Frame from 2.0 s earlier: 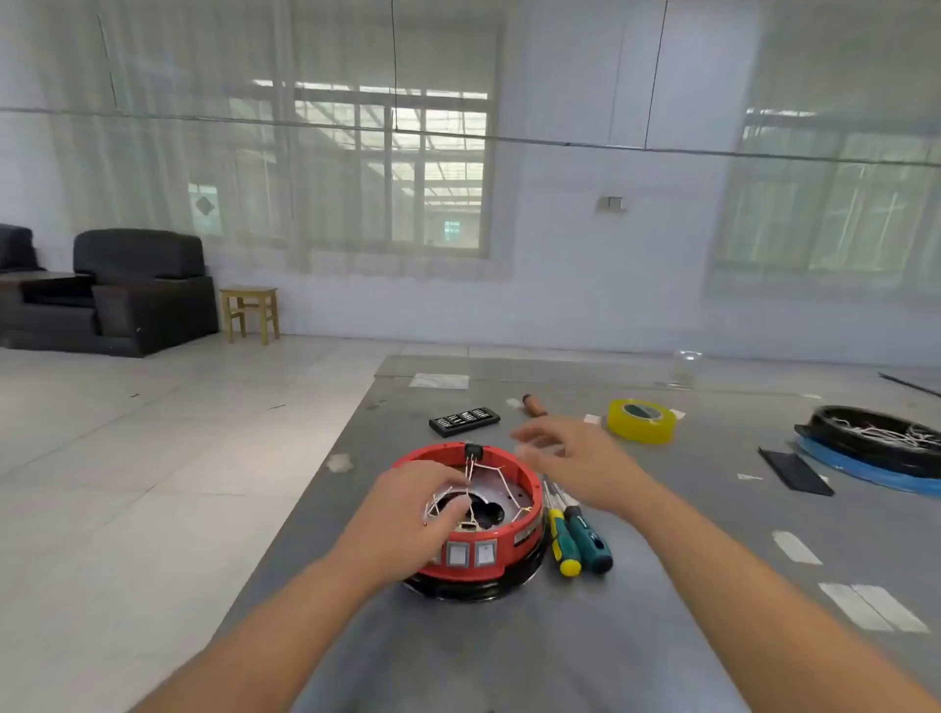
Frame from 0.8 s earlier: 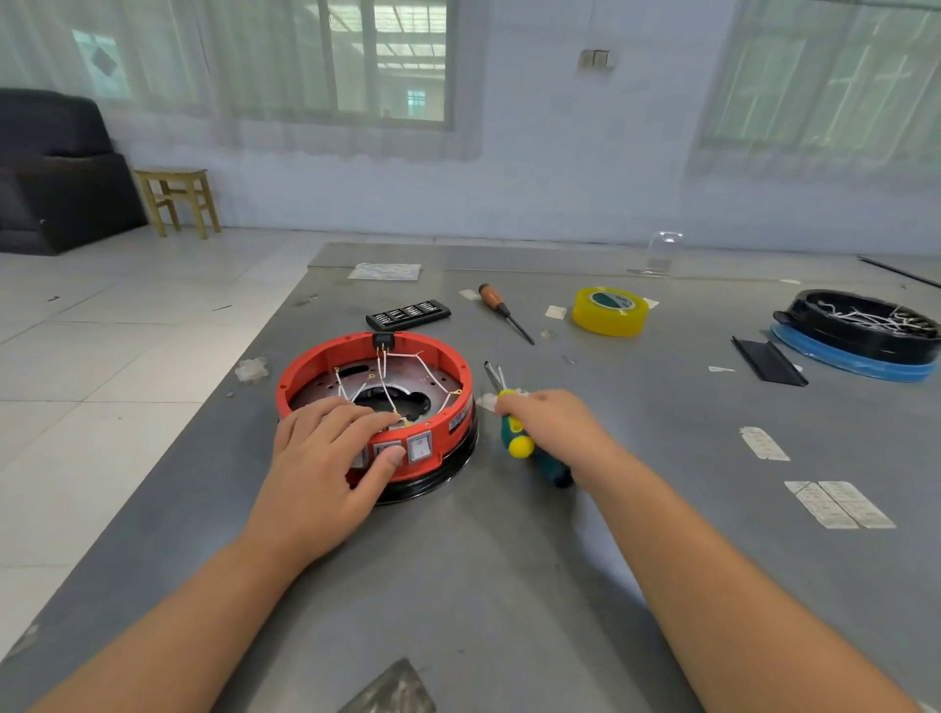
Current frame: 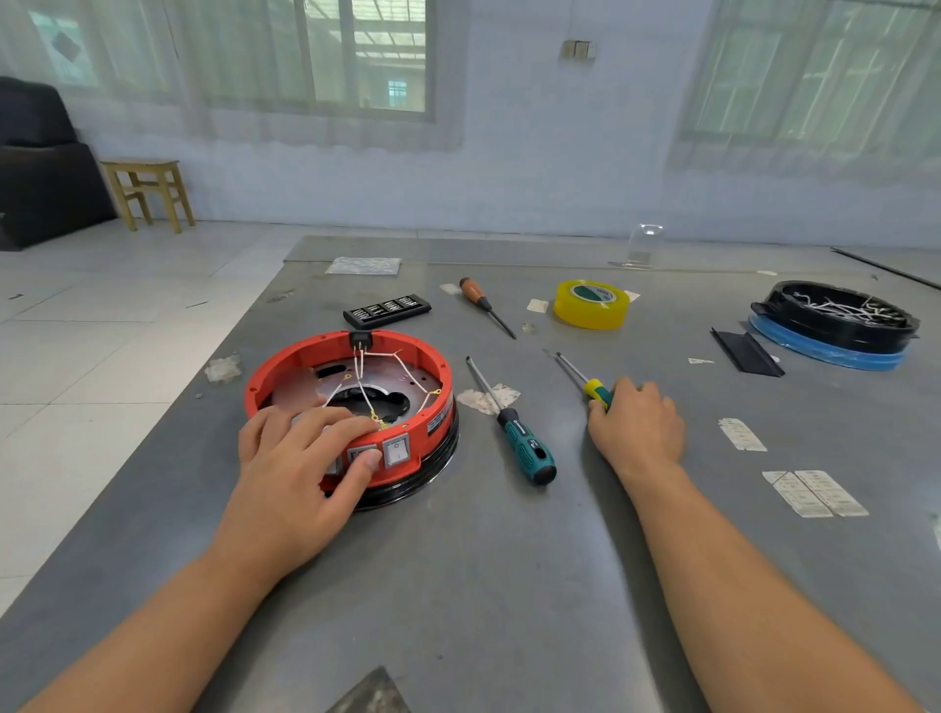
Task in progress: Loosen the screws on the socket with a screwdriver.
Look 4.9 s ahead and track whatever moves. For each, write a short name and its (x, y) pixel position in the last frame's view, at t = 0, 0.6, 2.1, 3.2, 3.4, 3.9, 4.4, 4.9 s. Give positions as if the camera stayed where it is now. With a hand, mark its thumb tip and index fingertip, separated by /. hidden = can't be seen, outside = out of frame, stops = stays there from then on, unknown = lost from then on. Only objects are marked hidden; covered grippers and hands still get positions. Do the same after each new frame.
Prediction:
red and black round socket housing: (353, 412) (353, 412) (354, 346) (316, 325) (309, 322) (287, 318) (293, 318) (295, 317)
teal and black screwdriver: (512, 422) (505, 415) (465, 374) (453, 380) (443, 410) (448, 434) stops
left hand: (366, 451)/(368, 432) (391, 489)/(369, 437) (343, 429)/(306, 393) (336, 403)/(263, 365) (328, 402)/(255, 367) (314, 403)/(224, 357) (319, 406)/(213, 340) (326, 409)/(217, 333)
right hand: (595, 398)/(621, 400) (504, 424)/(522, 429) (437, 374)/(456, 378) (482, 414)/(468, 376) (498, 439)/(478, 403) (498, 457)/(486, 431) stops

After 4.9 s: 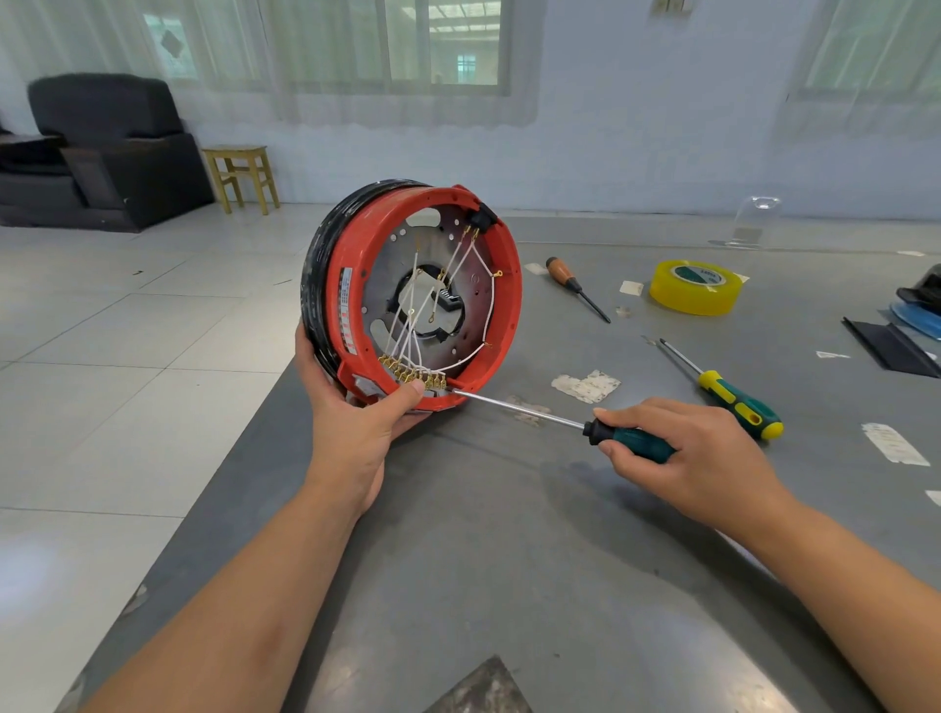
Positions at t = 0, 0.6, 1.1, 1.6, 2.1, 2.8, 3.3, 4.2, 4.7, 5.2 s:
red and black round socket housing: (415, 294) (402, 296) (396, 298) (402, 299) (404, 301) (383, 300) (394, 297) (425, 300) (424, 301) (402, 298)
teal and black screwdriver: (578, 426) (570, 430) (565, 428) (565, 430) (566, 435) (549, 441) (560, 443) (566, 450) (565, 440) (577, 422)
left hand: (434, 389)/(333, 308) (419, 388)/(318, 314) (409, 386)/(314, 317) (408, 388)/(322, 316) (405, 391)/(323, 318) (397, 385)/(307, 329) (410, 389)/(311, 319) (440, 399)/(336, 308) (433, 402)/(340, 318) (410, 382)/(350, 349)
right hand: (610, 448)/(597, 414) (597, 447)/(587, 422) (595, 454)/(587, 417) (596, 452)/(585, 418) (593, 457)/(575, 424) (575, 469)/(561, 437) (588, 464)/(570, 437) (585, 456)/(583, 476) (583, 447)/(569, 457) (624, 453)/(596, 416)

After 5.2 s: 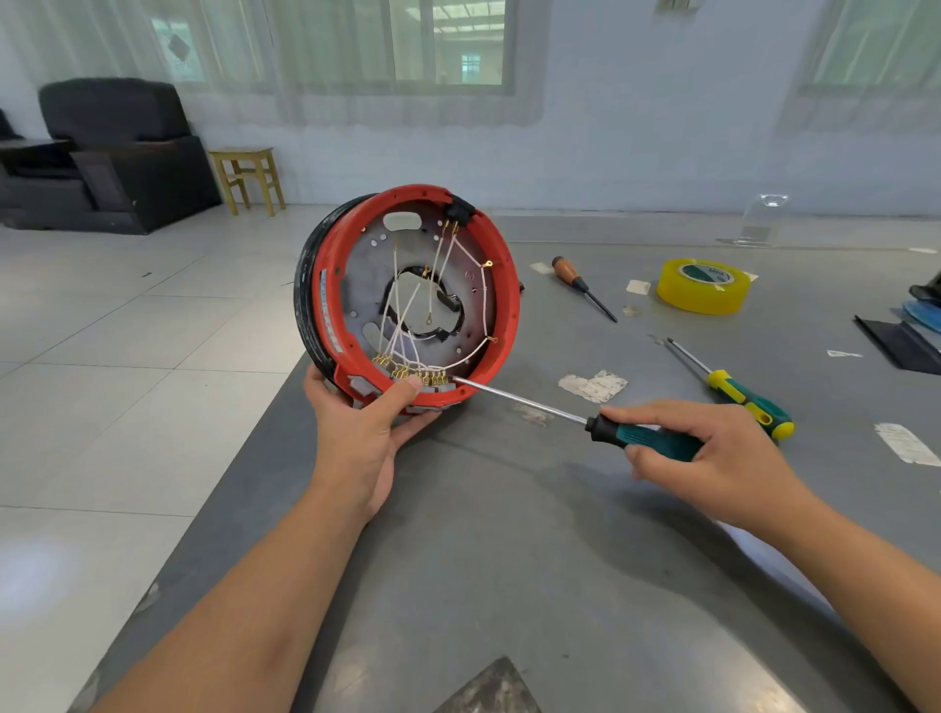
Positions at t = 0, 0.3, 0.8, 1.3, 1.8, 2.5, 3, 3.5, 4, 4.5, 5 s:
red and black round socket housing: (410, 298) (412, 299) (410, 299) (434, 298) (432, 300) (424, 298) (411, 298) (385, 299) (374, 298) (388, 298) (398, 300)
teal and black screwdriver: (585, 422) (584, 421) (583, 425) (586, 420) (585, 436) (581, 429) (571, 436) (554, 445) (545, 447) (559, 438) (566, 436)
left hand: (418, 382)/(358, 350) (416, 382)/(349, 336) (416, 383)/(342, 333) (438, 393)/(353, 323) (440, 400)/(360, 327) (435, 398)/(353, 326) (424, 393)/(341, 328) (409, 388)/(328, 338) (404, 383)/(319, 341) (403, 386)/(325, 334) (403, 384)/(332, 331)
right hand: (633, 453)/(605, 416) (631, 449)/(604, 408) (633, 455)/(601, 421) (639, 449)/(600, 420) (633, 464)/(599, 433) (632, 445)/(596, 422) (624, 472)/(589, 428) (599, 486)/(575, 438) (587, 485)/(560, 448) (606, 474)/(579, 436) (612, 472)/(583, 431)

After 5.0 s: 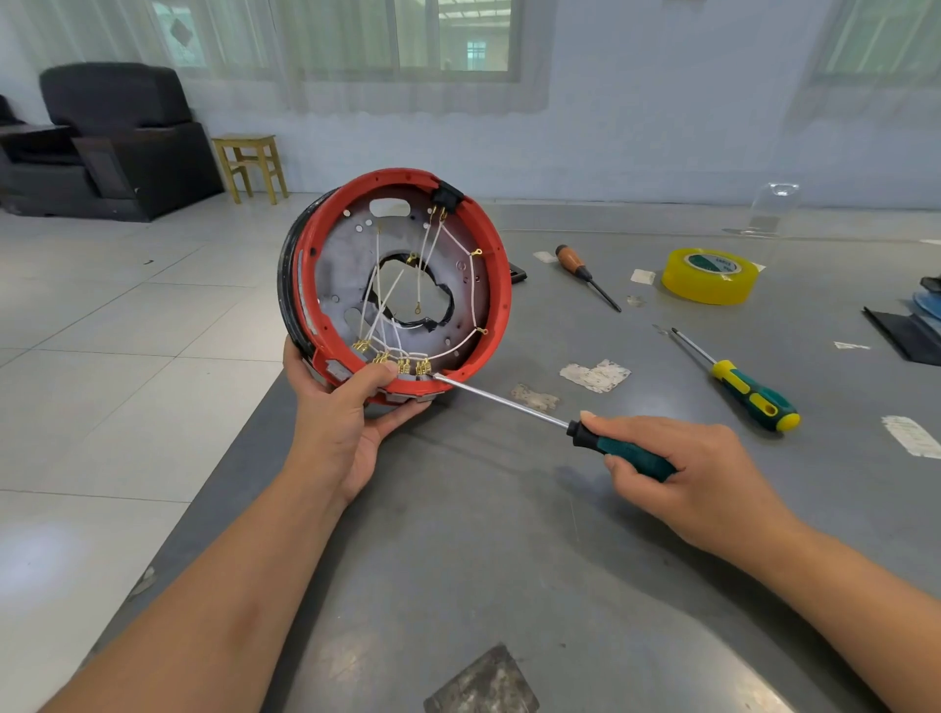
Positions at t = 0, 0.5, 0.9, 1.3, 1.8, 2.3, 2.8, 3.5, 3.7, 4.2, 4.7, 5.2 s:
red and black round socket housing: (397, 285) (392, 287) (402, 290) (420, 293) (403, 292) (401, 293) (408, 294) (408, 295) (408, 296) (400, 295) (374, 291) (364, 291)
teal and black screwdriver: (566, 425) (564, 426) (573, 422) (586, 416) (568, 426) (566, 431) (566, 432) (568, 426) (571, 424) (564, 431) (545, 435) (538, 436)
left hand: (402, 370)/(330, 316) (397, 369)/(325, 320) (398, 369)/(340, 316) (402, 374)/(358, 315) (397, 367)/(344, 321) (404, 366)/(338, 325) (400, 382)/(354, 345) (404, 392)/(357, 353) (405, 394)/(359, 352) (402, 390)/(352, 355) (397, 376)/(340, 359) (394, 370)/(336, 363)
right hand: (613, 461)/(584, 419) (612, 464)/(586, 420) (617, 457)/(589, 421) (634, 444)/(609, 406) (611, 454)/(586, 423) (609, 459)/(585, 426) (610, 460)/(587, 422) (614, 452)/(587, 414) (614, 450)/(590, 413) (607, 461)/(581, 429) (586, 462)/(565, 424) (582, 465)/(558, 431)

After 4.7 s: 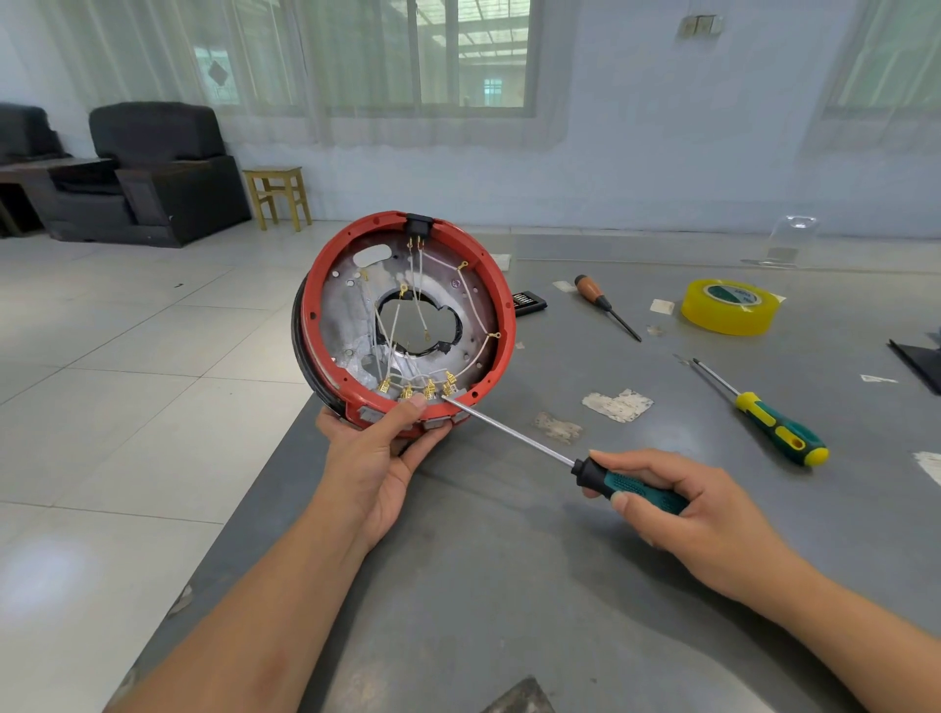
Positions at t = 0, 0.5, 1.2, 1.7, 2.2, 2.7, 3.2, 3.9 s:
red and black round socket housing: (406, 320) (396, 321) (423, 326) (446, 324) stops
teal and black screwdriver: (572, 465) (566, 466) (575, 471) (582, 470) (595, 465) stops
left hand: (426, 403)/(371, 386) (424, 398)/(367, 389) (414, 392)/(384, 386) (421, 421)/(399, 391) (426, 424)/(390, 376) (427, 427)/(391, 375) (429, 427)/(390, 377) (446, 435)/(385, 378)
right hand: (613, 493)/(593, 454) (610, 496)/(586, 461) (620, 495)/(594, 462) (627, 493)/(601, 461) (637, 489)/(613, 457) (636, 491)/(611, 458) (647, 484)/(623, 453) (646, 487)/(614, 463)

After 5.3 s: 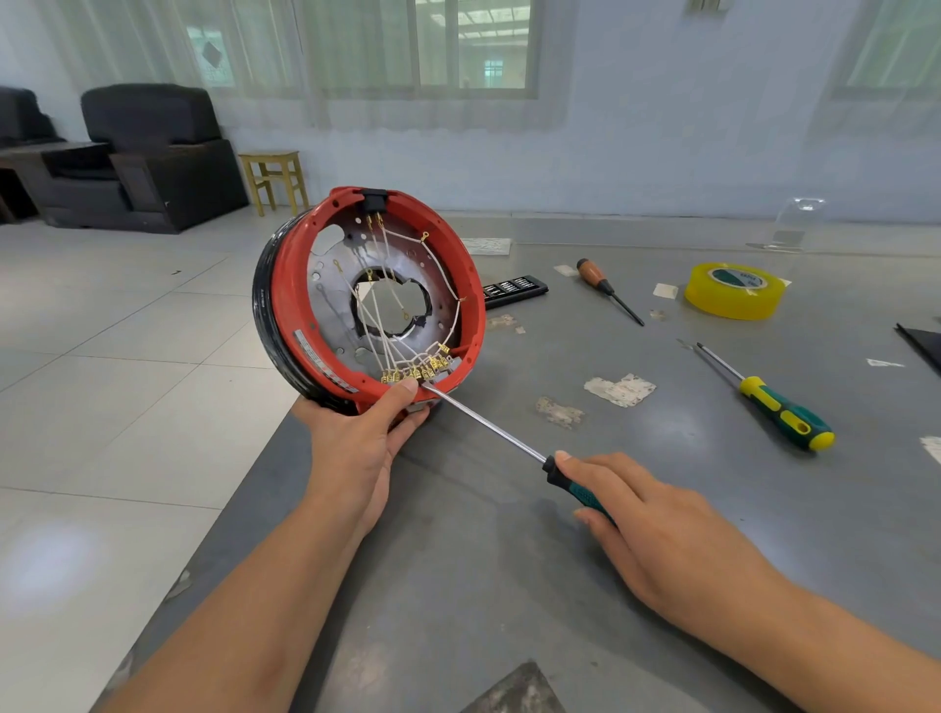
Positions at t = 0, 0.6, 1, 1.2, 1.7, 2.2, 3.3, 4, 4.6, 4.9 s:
red and black round socket housing: (370, 301) (393, 300) (426, 301) stops
teal and black screwdriver: (543, 460) (569, 452) (583, 450) (586, 448) (595, 445) (588, 450) (595, 453) stops
left hand: (411, 384)/(346, 370) (412, 388)/(361, 366) (419, 396)/(378, 363) (423, 396)/(385, 363) (421, 398)/(388, 364) (420, 393)/(391, 364) (432, 390)/(395, 373) stops
right hand: (583, 511)/(562, 459) (611, 489)/(584, 453) (623, 478)/(600, 443) (627, 476)/(604, 444) (637, 469)/(615, 436) (629, 473)/(606, 440) (637, 479)/(614, 445) stops

